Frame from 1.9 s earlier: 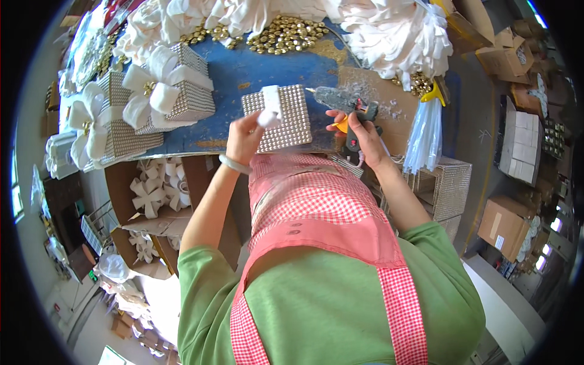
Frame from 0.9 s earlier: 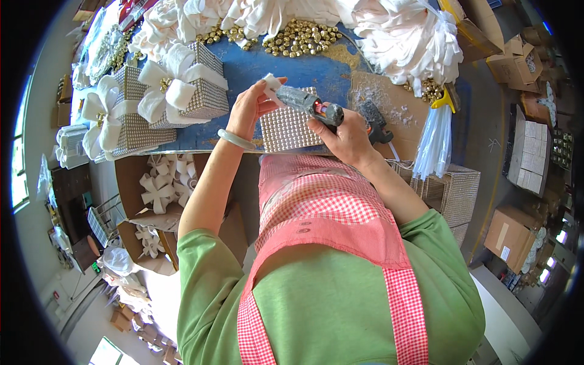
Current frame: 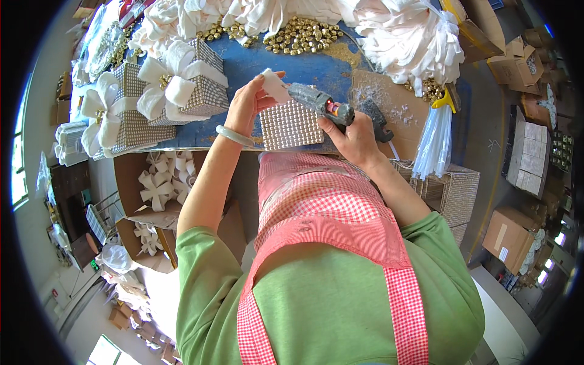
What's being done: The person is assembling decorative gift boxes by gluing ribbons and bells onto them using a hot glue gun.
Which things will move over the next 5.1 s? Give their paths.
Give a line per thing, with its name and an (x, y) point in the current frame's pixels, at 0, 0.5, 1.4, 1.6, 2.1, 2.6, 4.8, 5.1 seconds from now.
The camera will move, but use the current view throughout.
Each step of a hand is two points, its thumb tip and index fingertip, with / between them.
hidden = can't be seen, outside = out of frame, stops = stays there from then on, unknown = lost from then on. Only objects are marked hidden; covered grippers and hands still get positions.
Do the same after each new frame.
white ribbon strip: (275, 86) (274, 77) (275, 69) (276, 69) (277, 70) (278, 69) (292, 119) (293, 115)
small glue gun with yellow trigger: (323, 104) (318, 88) (316, 92) (314, 92) (309, 92) (308, 92) (408, 129) (408, 129)
left hand: (265, 75)/(285, 75) (267, 65)/(283, 67) (267, 55)/(284, 55) (267, 53)/(286, 55) (268, 53)/(288, 54) (269, 54)/(288, 54) (290, 142)/(299, 143) (292, 144)/(301, 147)
right hand: (322, 121)/(330, 118) (319, 106)/(325, 104) (319, 107)/(328, 103) (318, 107)/(328, 103) (314, 104)/(327, 104) (312, 105)/(325, 104) (300, 102)/(290, 89) (312, 135)/(299, 119)

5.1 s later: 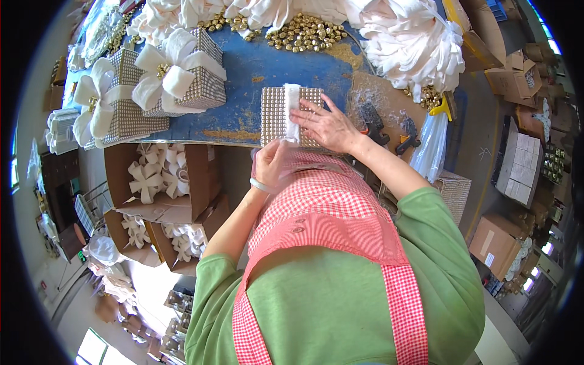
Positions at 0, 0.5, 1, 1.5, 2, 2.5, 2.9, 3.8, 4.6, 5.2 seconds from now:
small silver beaded gift box: (292, 117) (291, 115) (284, 127) (281, 124) (285, 118) (280, 113) (281, 113) (291, 117) (301, 117) (287, 100)
white ribbon strip: (292, 113) (291, 111) (285, 94) (288, 95) (284, 88) (281, 85) (284, 85) (309, 96) (321, 99) (285, 75)
left hand: (290, 143)/(298, 146) (289, 140)/(293, 141) (285, 101)/(282, 100) (287, 95)/(286, 92) (289, 98)/(290, 94) (255, 98)/(254, 92) (259, 143)/(260, 147) (264, 120)/(256, 130) (252, 104)/(251, 110) (239, 102)/(253, 100)
right hand: (310, 134)/(298, 117) (314, 145)/(305, 122) (304, 114)/(298, 98) (305, 100)/(299, 86) (296, 86)/(294, 79) (292, 84)/(293, 86) (291, 86)/(294, 81) (310, 100)/(321, 92) (330, 82)/(328, 94) (333, 82)/(323, 86)

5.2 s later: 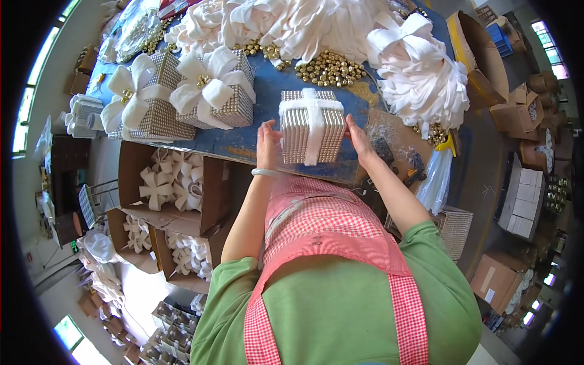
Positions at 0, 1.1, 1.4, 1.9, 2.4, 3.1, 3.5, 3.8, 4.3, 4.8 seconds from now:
white ribbon strip: (311, 105) (309, 133) (310, 132) (310, 132) (310, 132) (315, 132) (309, 131) stops
large glue gun with orange trigger: (383, 156) (383, 156) (383, 156) (383, 156) (384, 164) (394, 150) (360, 151) (348, 156) stops
left hand: (268, 123)/(280, 124) (293, 131)/(288, 121) (246, 102)/(245, 98) (215, 82)/(213, 80) (244, 89)/(249, 86) (299, 132)/(294, 114) (282, 127)/(282, 122) (272, 140)/(275, 136) (268, 139)/(271, 138) (266, 141)/(269, 140)
right hand: (353, 115)/(342, 119) (333, 129)/(343, 129) (362, 141)/(364, 137) (364, 163)/(363, 161) (380, 173)/(382, 180) (383, 164)/(386, 160) (355, 171)/(355, 169) (342, 176)/(345, 178) (338, 176)/(342, 180) (340, 172)/(341, 177)

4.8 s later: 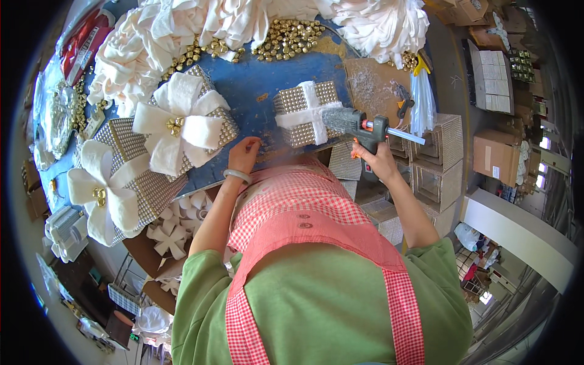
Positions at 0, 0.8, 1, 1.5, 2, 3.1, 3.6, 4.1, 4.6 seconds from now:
large glue gun with orange trigger: (358, 126) (359, 129) (358, 129) (387, 114) (371, 98) hidden hidden hidden hidden
left hand: (261, 143)/(262, 139) (261, 146)/(261, 143) (260, 146)/(260, 143) (262, 146)/(262, 143) (269, 143)/(267, 139) (66, 178)/(66, 173) (208, 316)/(212, 312) (267, 274)/(268, 272) (264, 255)/(259, 254)
right hand: (360, 144)/(360, 147) (359, 150)/(361, 151) (359, 150)/(360, 149) (383, 121)/(373, 122) (376, 102)/(369, 106) (389, 202)/(392, 203) (432, 135)/(436, 133) (417, 144)/(423, 141) (407, 191)/(416, 190)

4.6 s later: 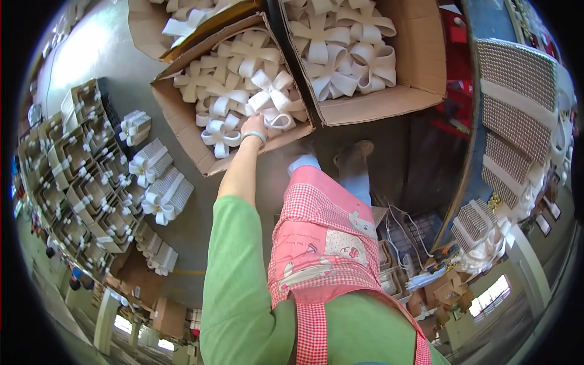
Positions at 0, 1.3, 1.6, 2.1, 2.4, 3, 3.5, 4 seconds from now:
small white fabric bow: (272, 99) (476, 241) (483, 227) (483, 226) (483, 226) (480, 219) (478, 218) (483, 222)
left hand: (269, 129)/(266, 120) (486, 245)/(490, 233) (494, 231)/(499, 223) (494, 222)/(501, 212) (487, 221)/(489, 216) (480, 218)/(477, 212) stops
right hand: (380, 287)/(379, 293) (467, 256)/(467, 249) (476, 240)/(473, 234) (477, 242)/(473, 242) (472, 244)/(468, 242) (471, 239)/(464, 236) (469, 241)/(464, 235) (483, 237)/(483, 237)

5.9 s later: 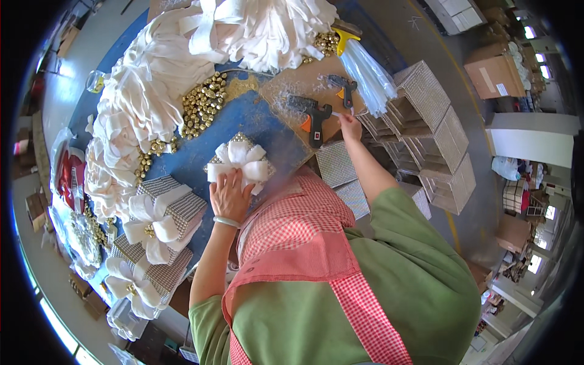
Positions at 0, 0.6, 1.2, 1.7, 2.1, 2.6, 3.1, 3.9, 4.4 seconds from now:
small glue gun with yellow trigger: (344, 88) (346, 88) (273, 166) (256, 166) (258, 172) (255, 168) (246, 161) (242, 169) (246, 164)
left hand: (256, 185)/(244, 170) (257, 188)/(243, 173) (252, 192)/(240, 178) (224, 213)/(223, 209) (222, 210)/(222, 207) (223, 210)/(224, 206) (288, 190)/(295, 184) (254, 199)/(256, 187) (257, 192)/(259, 182)
right hand: (344, 115)/(344, 117) (343, 98)/(350, 99) (291, 172)/(294, 170) (275, 169)/(292, 169) (278, 174)/(296, 173) (274, 172)/(293, 168) (260, 170)/(265, 173) (383, 106)/(381, 108) (375, 102)/(373, 106)

